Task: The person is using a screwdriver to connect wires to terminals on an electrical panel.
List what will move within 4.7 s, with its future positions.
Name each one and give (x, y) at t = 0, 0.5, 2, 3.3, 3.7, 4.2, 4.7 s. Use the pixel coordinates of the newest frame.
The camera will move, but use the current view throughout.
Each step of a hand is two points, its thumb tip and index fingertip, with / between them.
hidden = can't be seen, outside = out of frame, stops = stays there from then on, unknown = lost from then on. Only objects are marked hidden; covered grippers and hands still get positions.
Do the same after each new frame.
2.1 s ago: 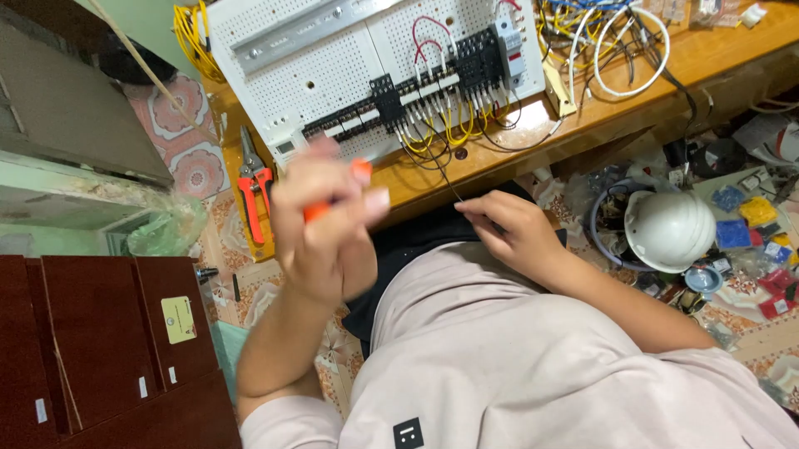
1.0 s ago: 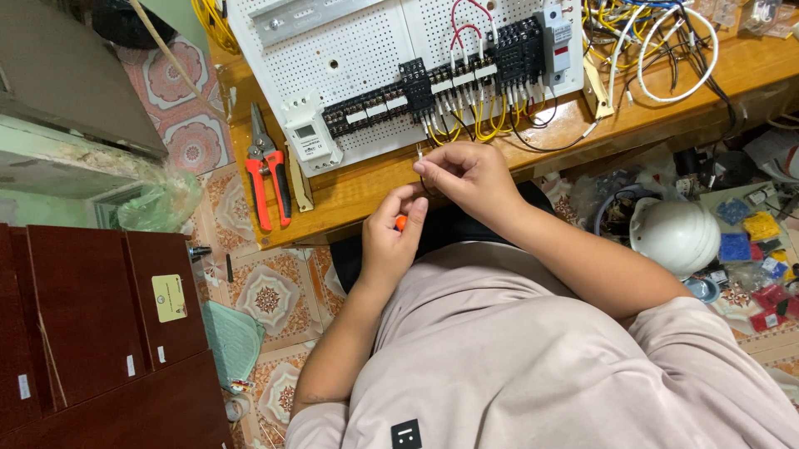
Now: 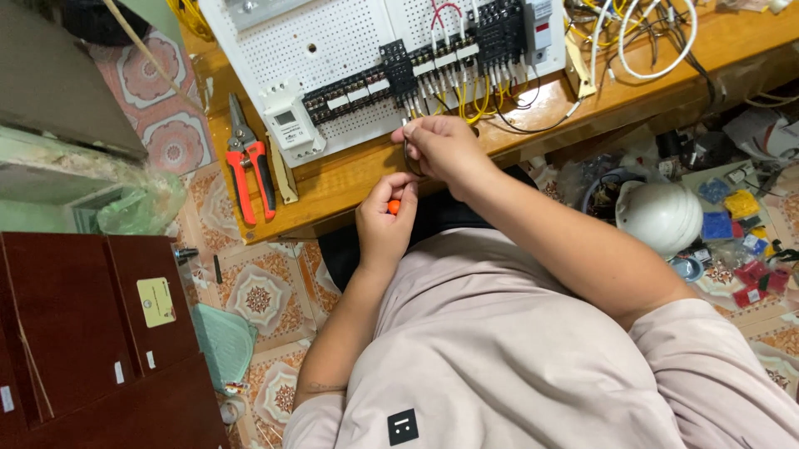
orange and blue screwdriver: (393, 207) (385, 200) (388, 219) (387, 166) (388, 165) (389, 162) (388, 218)
left hand: (411, 187)/(415, 177) (402, 171)/(405, 158) (391, 139)/(403, 137) (399, 149)/(411, 158) (397, 146)/(409, 155) (399, 143)/(409, 152) (399, 136)/(413, 141)
right hand: (408, 128)/(398, 137) (408, 123)/(398, 131) (428, 162)/(416, 130) (424, 147)/(398, 125) stops

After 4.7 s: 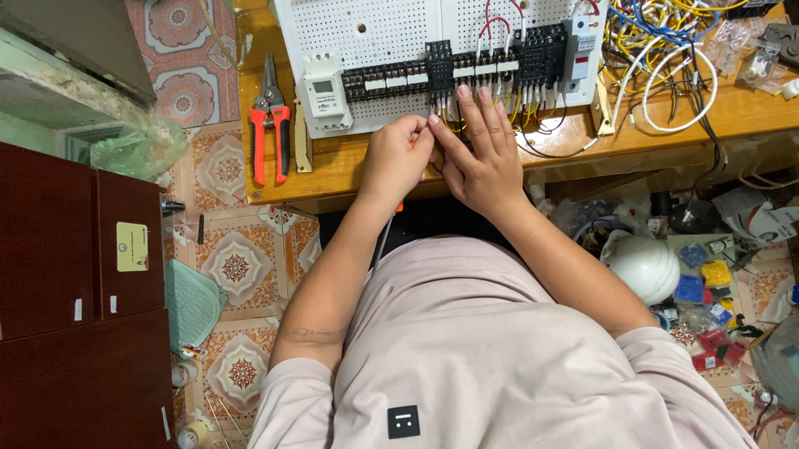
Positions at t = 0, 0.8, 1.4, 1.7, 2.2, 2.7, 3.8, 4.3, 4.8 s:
orange and blue screwdriver: (398, 207) (401, 205) (402, 210) (383, 232) (401, 247) (377, 192) (419, 92) (431, 97) (467, 113)
black wire with white ferrule: (436, 157) (436, 155) (433, 156) (435, 149) (443, 124) (441, 166) (440, 127) stops
left hand: (427, 130)/(439, 138) (429, 125)/(438, 139) (424, 130)/(426, 129) (399, 167)/(413, 165) (389, 213)/(396, 176) (350, 184)/(288, 115) (416, 99)/(406, 52) (425, 110)/(420, 73) (462, 129)/(511, 112)
right hand: (450, 148)/(429, 118) (450, 151)/(430, 119) (448, 154)/(430, 119) (450, 152)/(429, 119) (419, 159)/(429, 132) (458, 226)/(433, 221) (435, 140)/(434, 136) (433, 134)/(442, 146) (438, 142)/(448, 148)

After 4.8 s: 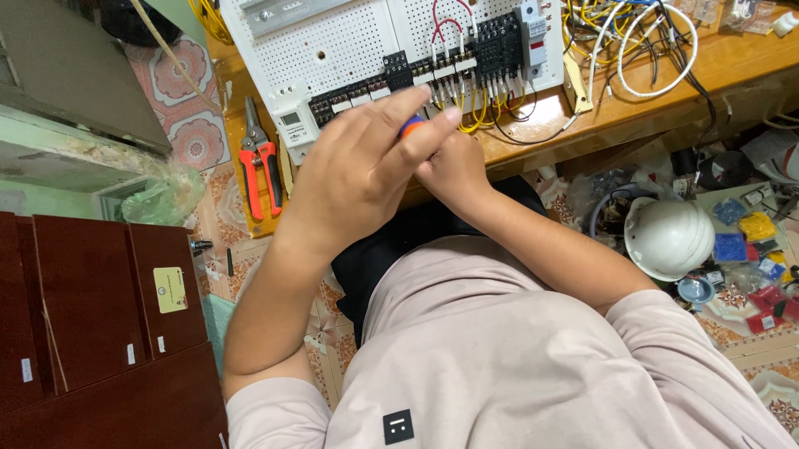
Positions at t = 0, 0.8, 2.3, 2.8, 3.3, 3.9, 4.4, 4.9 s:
left hand: (414, 141)/(450, 118) (396, 118)/(421, 73) (436, 98)/(400, 55) (408, 136)/(444, 36) (397, 114)/(419, 83) (400, 124)/(426, 76) (398, 123)/(422, 90) (393, 125)/(406, 96)

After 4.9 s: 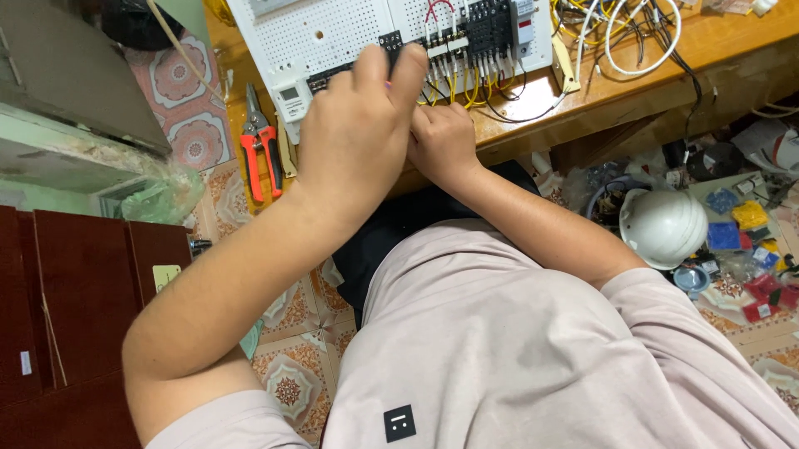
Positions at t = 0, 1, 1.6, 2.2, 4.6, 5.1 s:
orange and blue screwdriver: hidden (351, 87) (363, 150) (377, 121) (386, 178) (388, 179)
black wire with white ferrule: hidden (405, 110) (397, 123) (423, 150) (421, 150) (430, 152)
left hand: (393, 92)/(405, 61) (339, 95)/(312, 47) (397, 133)/(388, 125) (394, 103)/(400, 114) (391, 103)/(397, 108) (398, 107)/(401, 112)
right hand: (414, 117)/(420, 132) (404, 119)/(415, 134) (398, 132)/(399, 131) (424, 80)/(419, 76) unknown

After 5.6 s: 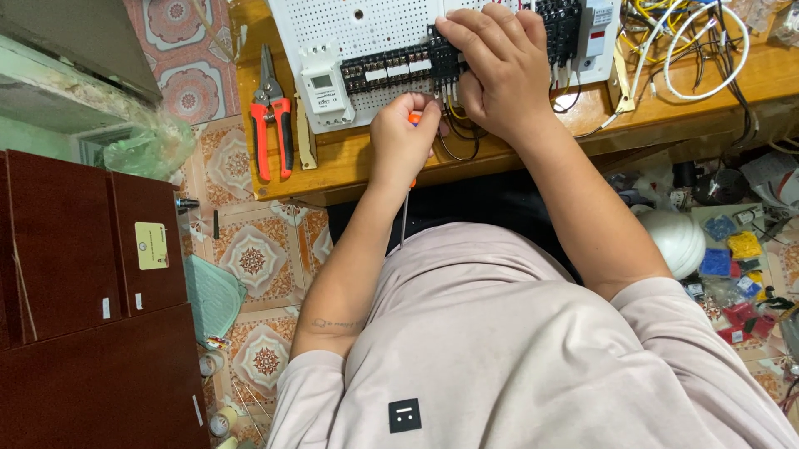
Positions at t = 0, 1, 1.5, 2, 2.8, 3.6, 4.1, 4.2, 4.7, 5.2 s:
orange and blue screwdriver: (412, 182) (400, 151) (401, 147) (404, 86) (448, 122) (448, 104) (447, 99) (449, 97) (457, 90) (443, 85)
black wire with white ferrule: (462, 158) (438, 114) (451, 130) (448, 121) stops
left hand: (435, 104)/(438, 114) (427, 124)/(427, 121) (375, 140)/(369, 97) (387, 124)/(372, 79) (452, 149)/(488, 111) (467, 128)/(433, 109) (463, 121)/(439, 89) (443, 125)/(450, 70) (447, 106)/(458, 63) (452, 89)/(429, 92)
right hand: (478, 68)/(441, 25) (436, 146)/(430, 113) (462, 107)/(459, 100) (453, 122)/(452, 117) (450, 143)/(450, 137) stops

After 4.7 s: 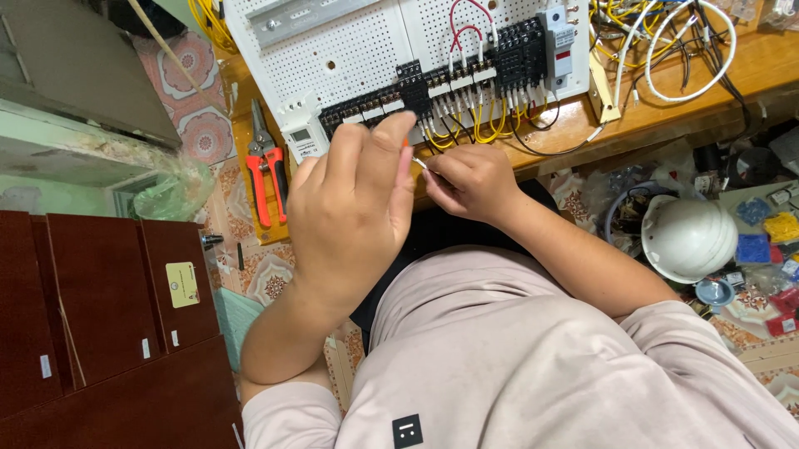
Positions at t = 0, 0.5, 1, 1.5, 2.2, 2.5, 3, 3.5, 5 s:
orange and blue screwdriver: (407, 142) (392, 140) (368, 236) (390, 211) (419, 214) (438, 216) (428, 273) (347, 200) (403, 143)
black wire with white ferrule: (428, 150) (428, 148) (434, 154) (455, 164) stops
left hand: (401, 157)/(402, 119) (401, 143)/(382, 146) (290, 265)/(308, 245) (337, 185)/(360, 192) (364, 193)/(391, 198) (382, 238)/(375, 204) (389, 323)/(357, 297) (338, 240)/(276, 238) (435, 161)/(392, 130)
right hand: (426, 171)/(431, 170) (425, 171)/(432, 170) (427, 178)/(426, 145) (469, 229)/(459, 215) (497, 226)/(497, 214) (556, 213)/(562, 206) (524, 243)/(527, 236) (516, 202)/(510, 199) (544, 170)/(555, 147)

